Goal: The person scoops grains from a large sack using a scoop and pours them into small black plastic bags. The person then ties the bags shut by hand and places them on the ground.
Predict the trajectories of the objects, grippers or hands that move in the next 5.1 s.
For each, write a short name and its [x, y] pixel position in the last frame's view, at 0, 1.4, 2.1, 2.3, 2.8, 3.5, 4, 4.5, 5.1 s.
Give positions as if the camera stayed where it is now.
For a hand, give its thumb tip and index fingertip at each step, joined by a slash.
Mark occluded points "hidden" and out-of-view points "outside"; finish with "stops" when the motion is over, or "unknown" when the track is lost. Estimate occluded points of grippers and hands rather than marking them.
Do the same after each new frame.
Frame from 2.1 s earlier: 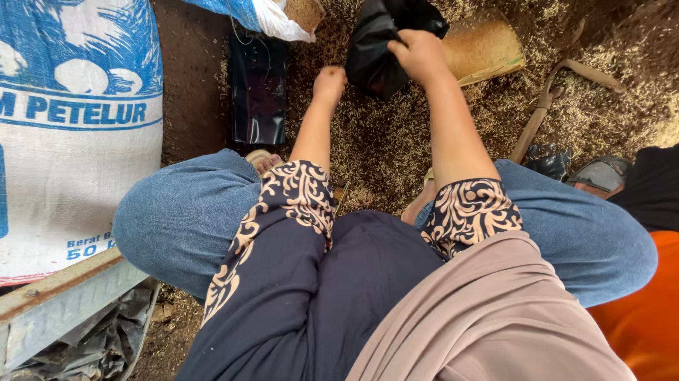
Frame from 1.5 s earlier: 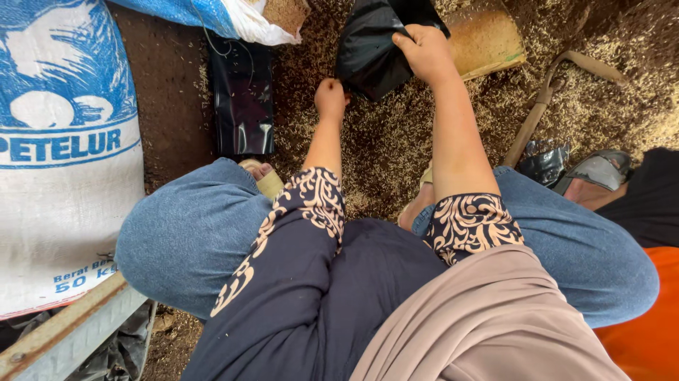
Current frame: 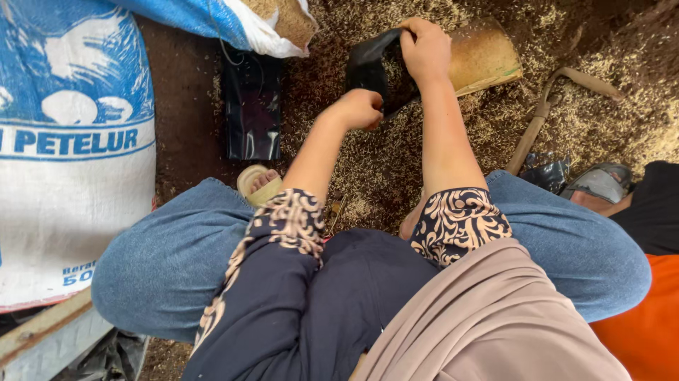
open black plastic bag with soil mix: [382, 70] [401, 84] [387, 69] [383, 78] [545, 96] [563, 158] stops
curved yellowish plastic scoop: [483, 57] [483, 57] [483, 57] [483, 57] [483, 57] [479, 67] [463, 76] stops
open blue and white sack of rice husks: [228, 21] [228, 21] [228, 21] [228, 21] [228, 21] [228, 21] outside [176, 6] [216, 27]
left hand: [377, 117]/[376, 115] [356, 83]/[355, 89] [347, 76]/[343, 80] [352, 68]/[349, 68] [394, 53]/[390, 65] [321, 111]/[311, 102] [272, 63]/[282, 47] [279, 53]/[284, 38] [291, 71]/[303, 66]
right hand: [403, 30]/[404, 23] [387, 70]/[386, 63] [411, 90]/[421, 103] [414, 87]/[413, 98] [613, 76]/[598, 76] [465, 86]/[465, 81] [245, 16]/[240, 0] [252, 26]/[261, 26] [281, 41]/[284, 28]

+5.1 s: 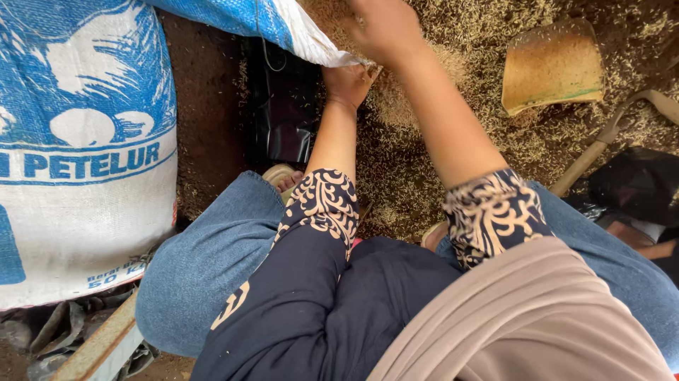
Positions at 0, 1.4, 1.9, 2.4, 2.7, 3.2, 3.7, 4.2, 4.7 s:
open blue and white sack of rice husks: [278, 23] [303, 37] stops
left hand: [341, 48]/[355, 42] [369, 86]/[337, 75] [396, 89]/[375, 78] [379, 74]/[365, 69] [385, 103]/[355, 93] [385, 77]/[380, 73] [391, 127]/[353, 131] [359, 113]/[345, 111] [376, 149]/[373, 154]
right hand: [343, 25]/[348, 5] [458, 78]/[475, 74] [417, 76]/[435, 79] [442, 70]/[453, 72] [420, 107]/[443, 107] [429, 84]/[439, 73] [411, 128]/[429, 136] [411, 164]/[439, 156] [381, 163]/[393, 153]

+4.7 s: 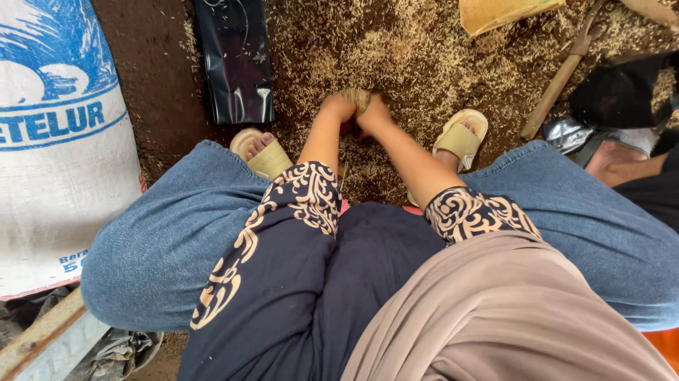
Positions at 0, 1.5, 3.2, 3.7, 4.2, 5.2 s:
left hand: [353, 99]/[351, 105] outside outside outside outside outside
right hand: [358, 110]/[370, 99] outside outside unknown

